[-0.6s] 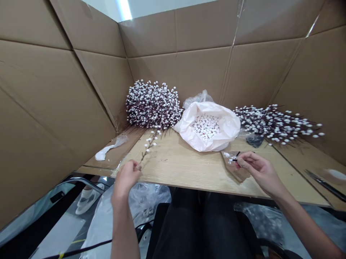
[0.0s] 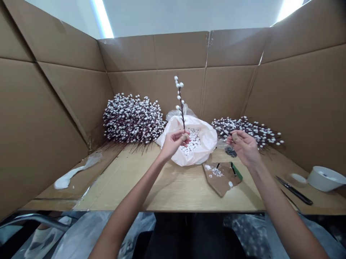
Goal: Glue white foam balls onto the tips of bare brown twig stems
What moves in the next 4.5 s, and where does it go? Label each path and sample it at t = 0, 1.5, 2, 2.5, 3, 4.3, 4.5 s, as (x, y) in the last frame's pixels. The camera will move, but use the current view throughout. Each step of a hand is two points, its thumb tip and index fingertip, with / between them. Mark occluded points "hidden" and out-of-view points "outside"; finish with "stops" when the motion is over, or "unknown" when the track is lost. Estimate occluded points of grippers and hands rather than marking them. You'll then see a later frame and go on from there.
brown twig stem with white foam balls: (182, 112) (187, 137) (187, 138) (187, 138) (187, 137) (190, 135) (189, 135)
short black glue applicator stick: (229, 138) (223, 137) (222, 137) (220, 137) (219, 138) (211, 164) (211, 162)
left hand: (191, 134)/(190, 135) (189, 160)/(190, 160) stops
right hand: (233, 135)/(231, 134) (224, 138)/(223, 138) (223, 138)/(222, 138) (223, 138)/(222, 137) (221, 140)/(221, 138) (216, 164)/(210, 165) (217, 160)/(212, 163)

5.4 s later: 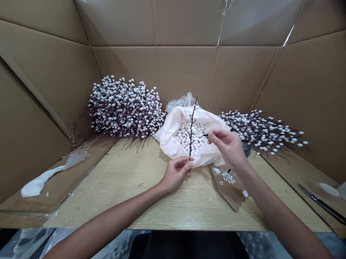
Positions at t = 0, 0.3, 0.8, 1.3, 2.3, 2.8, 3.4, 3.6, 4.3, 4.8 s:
brown twig stem with white foam balls: (191, 130) (192, 131) (193, 131) (193, 130) (194, 131) (195, 130) (195, 131) (194, 131) (201, 136) (201, 136)
short black glue applicator stick: (206, 135) (201, 146) (200, 148) (204, 145) (202, 147) (200, 149) (203, 148) (208, 143) (216, 134) (215, 135)
left hand: (195, 163)/(195, 162) (196, 164)/(196, 161) (197, 164)/(196, 161) (196, 164)/(196, 161) (196, 165)/(196, 161) (197, 165)/(197, 163) (197, 165)/(196, 162) (197, 165)/(196, 163) (199, 168)/(199, 172) (199, 168)/(199, 172)
right hand: (208, 135)/(207, 136) (205, 146)/(204, 147) (205, 148)/(203, 149) (207, 145)/(207, 145) (204, 145)/(204, 147) (202, 146)/(203, 148) (205, 144)/(206, 150) (211, 142)/(210, 143) (220, 133)/(222, 134) (218, 135)/(220, 136)

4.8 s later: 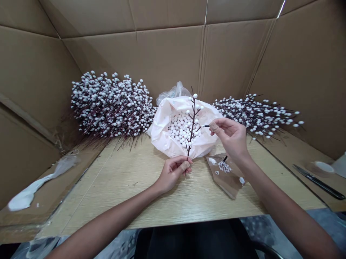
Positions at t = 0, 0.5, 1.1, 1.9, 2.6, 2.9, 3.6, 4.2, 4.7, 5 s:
brown twig stem with white foam balls: (192, 128) (192, 128) (194, 127) (201, 135) (202, 136) (204, 135) (206, 138) (205, 138) (201, 132) (202, 130)
short black glue applicator stick: (207, 126) (208, 125) (213, 122) (231, 116) hidden hidden hidden hidden (255, 142) (251, 179)
right hand: (208, 125)/(211, 126) (210, 125)/(213, 125) (216, 121)/(218, 122) (234, 114)/(235, 115) (234, 115)/(234, 114) (250, 105)/(251, 106) (258, 101)/(258, 102) (263, 99)/(264, 100) (258, 142)/(255, 141) (254, 176)/(252, 177)

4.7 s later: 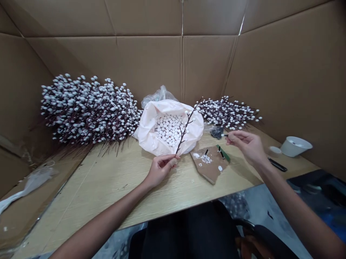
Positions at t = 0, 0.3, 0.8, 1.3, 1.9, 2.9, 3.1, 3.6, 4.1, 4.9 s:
brown twig stem with white foam balls: (184, 132) (185, 130) (185, 129) (186, 130) (177, 128) (174, 110) (166, 100) (148, 40) (143, 42) (154, 26)
short black glue applicator stick: (225, 136) (225, 166) (224, 166) (224, 168) (224, 172) stops
left hand: (179, 160)/(180, 159) (179, 159)/(181, 159) (180, 160)/(181, 159) (181, 160)/(181, 160) (180, 160)/(182, 158) (181, 132)/(176, 131) (176, 119)/(172, 118) (166, 85)/(162, 81) (158, 89)/(154, 83) (162, 88)/(158, 82)
right hand: (228, 136)/(227, 135) (228, 164)/(227, 166) (228, 166)/(226, 167) (229, 169)/(228, 170) (186, 166)/(181, 158) (173, 141)/(171, 140) (177, 134)/(173, 130) (174, 122)/(174, 126) (171, 135)/(167, 133) (178, 85)/(173, 85)

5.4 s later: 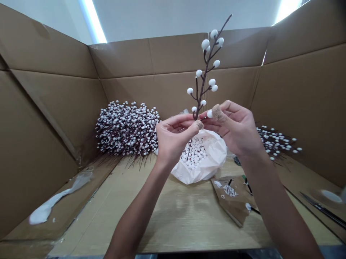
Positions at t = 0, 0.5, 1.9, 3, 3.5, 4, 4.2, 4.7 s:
brown twig stem with white foam balls: (202, 86) (206, 90) (205, 94) (207, 94) (202, 86) (206, 96) (211, 95) (214, 93)
white foam ball: (210, 114) (208, 117) (203, 119) (200, 121) (202, 119) (211, 122) (214, 124) (220, 126)
left hand: (203, 125)/(198, 118) (208, 125)/(202, 119) (207, 123)/(199, 120) (202, 125)/(199, 121) (201, 125)/(197, 120) (208, 129)/(203, 124) (214, 130)/(208, 126) (223, 133)/(215, 129)
right hand: (214, 112)/(216, 116) (210, 114)/(212, 118) (204, 117)/(207, 119) (201, 120)/(203, 120) (220, 104)/(210, 115) (213, 111)/(208, 107) (210, 113)/(209, 110) (209, 113)/(210, 112)

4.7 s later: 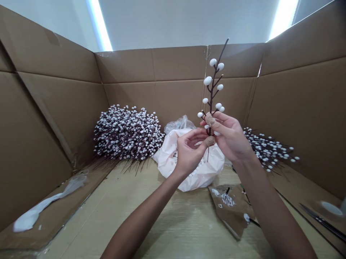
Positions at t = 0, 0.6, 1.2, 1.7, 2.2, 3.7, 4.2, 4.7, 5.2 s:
brown twig stem with white foam balls: (211, 101) (221, 97) (216, 98) (203, 111) (204, 111) (201, 114) (201, 114) (202, 113) (203, 112)
white foam ball: (217, 132) (226, 129) hidden hidden (226, 138) (223, 138) hidden hidden hidden
left hand: (220, 139)/(212, 135) (193, 163)/(198, 163) (196, 165)/(198, 162) (186, 126)/(184, 120) (189, 122)/(188, 117) (192, 121)/(193, 121) (193, 120)/(192, 121) (193, 121)/(193, 123) (194, 122)/(192, 123)
right hand: (206, 119)/(207, 118) (214, 113)/(215, 113) (212, 115)/(211, 116) (201, 123)/(199, 123) (205, 126)/(204, 125) (207, 126)/(201, 125) (205, 125)/(201, 123) stops

